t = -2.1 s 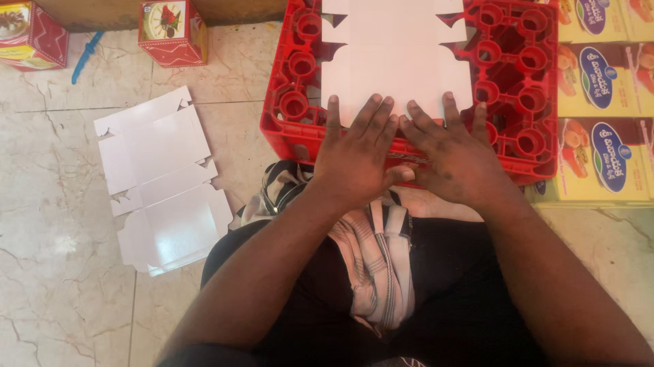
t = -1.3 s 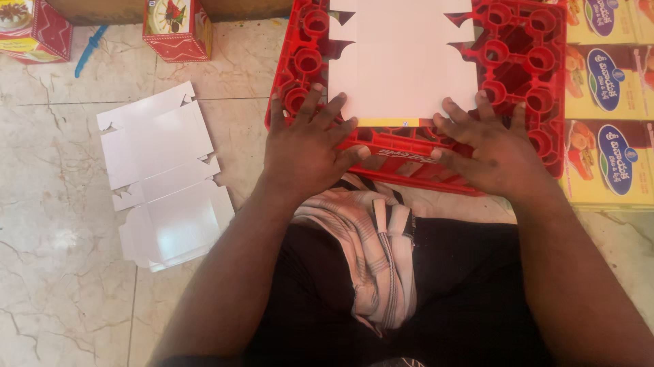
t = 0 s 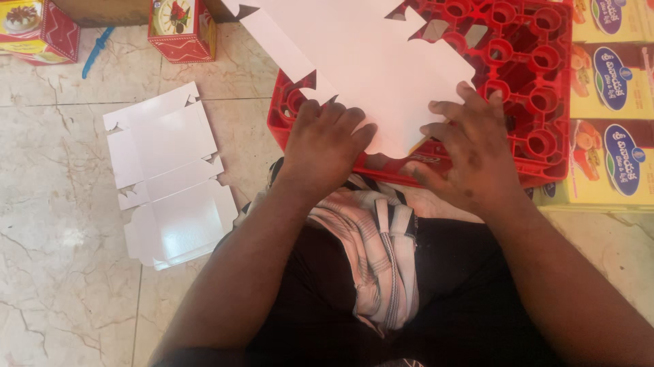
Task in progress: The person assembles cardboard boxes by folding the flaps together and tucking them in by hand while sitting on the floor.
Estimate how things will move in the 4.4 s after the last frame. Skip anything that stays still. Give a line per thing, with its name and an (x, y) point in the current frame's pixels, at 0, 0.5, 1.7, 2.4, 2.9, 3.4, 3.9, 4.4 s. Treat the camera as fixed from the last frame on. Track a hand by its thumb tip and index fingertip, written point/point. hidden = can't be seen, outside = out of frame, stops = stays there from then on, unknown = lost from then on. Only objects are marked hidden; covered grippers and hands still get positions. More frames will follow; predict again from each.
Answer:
white die-cut cardboard box blank with yellow and red printed flaps: (345, 43) (316, 71) (308, 90) (318, 90) (321, 88) (341, 87) stops
left hand: (357, 141)/(364, 131) (377, 155)/(374, 141) (384, 121)/(378, 89) (350, 126)/(349, 97) (359, 126)/(361, 100) (354, 140)/(348, 114) (357, 151)/(359, 136) (363, 124)/(357, 89)
right hand: (411, 165)/(428, 133) (443, 142)/(449, 134) (371, 186)/(395, 120) (384, 181)/(402, 124) (358, 186)/(372, 121) (397, 178)/(406, 121) (390, 174)/(397, 119) (388, 175)/(396, 118)

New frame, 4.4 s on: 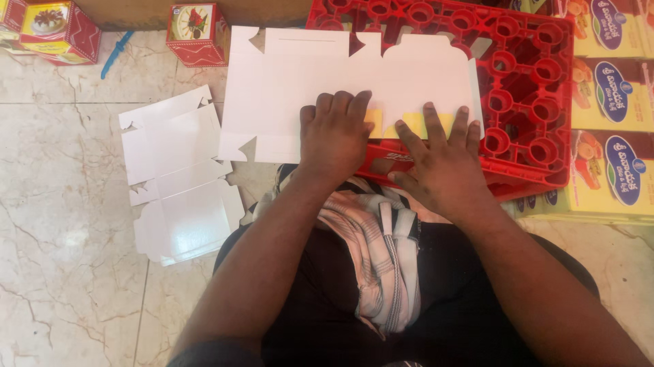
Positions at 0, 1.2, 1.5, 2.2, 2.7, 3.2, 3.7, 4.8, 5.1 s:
white die-cut cardboard box blank with yellow and red printed flaps: (350, 94) (370, 79) (374, 76) (389, 70) (390, 80) (392, 81) (393, 78) (403, 74) (447, 83)
left hand: (369, 129)/(365, 94) (405, 164)/(393, 116) (404, 162)/(391, 118) (396, 161)/(379, 110) (365, 129)/(361, 124) (395, 129)/(374, 85) (396, 131)/(368, 81) (356, 128)/(353, 121) (399, 160)/(398, 122)
right hand: (392, 179)/(401, 124) (397, 171)/(416, 111) (392, 174)/(407, 115) (387, 176)/(396, 117) (401, 165)/(410, 128) (398, 167)/(410, 132) (401, 171)/(411, 131) (414, 155)/(423, 125) (396, 170)/(407, 114)

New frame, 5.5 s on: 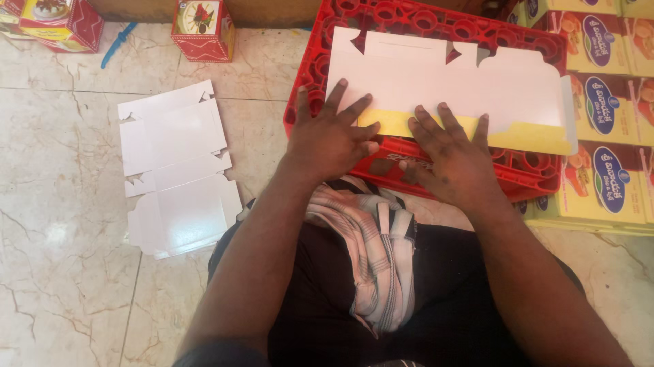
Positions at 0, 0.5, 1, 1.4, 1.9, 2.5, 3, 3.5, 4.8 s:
white die-cut cardboard box blank with yellow and red printed flaps: (448, 94) (458, 95) (457, 88) (459, 88) (457, 84) (456, 80) (457, 84) (406, 54) (453, 86)
left hand: (377, 150)/(376, 129) (384, 159)/(375, 127) (362, 139)/(358, 130) (364, 122)/(357, 113) (373, 129)/(365, 131) (393, 129)/(375, 110) (374, 103)/(371, 86) (382, 140)/(359, 122) (357, 138)/(351, 99)
right hand: (404, 167)/(414, 119) (382, 175)/(391, 127) (389, 170)/(401, 124) (390, 169)/(402, 126) (396, 162)/(413, 119) (507, 180)/(519, 149) (488, 171)/(500, 149) (505, 177)/(519, 161) (453, 128)/(473, 131)

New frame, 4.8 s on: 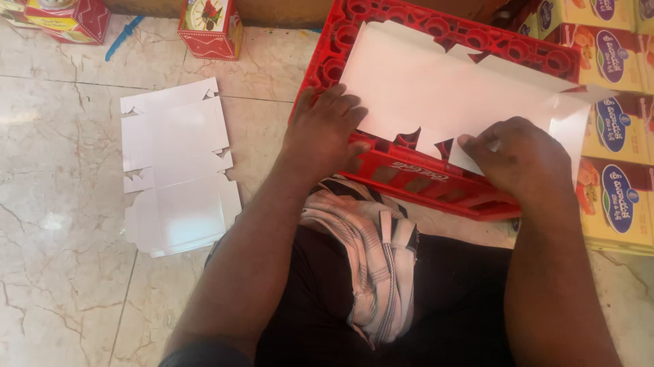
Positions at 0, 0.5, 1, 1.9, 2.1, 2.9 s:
white die-cut cardboard box blank with yellow and red printed flaps: (465, 102) (470, 116) (469, 118) (467, 114) stops
left hand: (366, 147)/(362, 108) (384, 151)/(369, 142) (380, 127)/(383, 107) (384, 151)/(360, 111) (395, 159)/(357, 112) (385, 149)/(364, 112)
right hand: (462, 144)/(482, 147) (420, 156)/(417, 145) (385, 172)/(400, 130) (394, 175)/(410, 120) stops

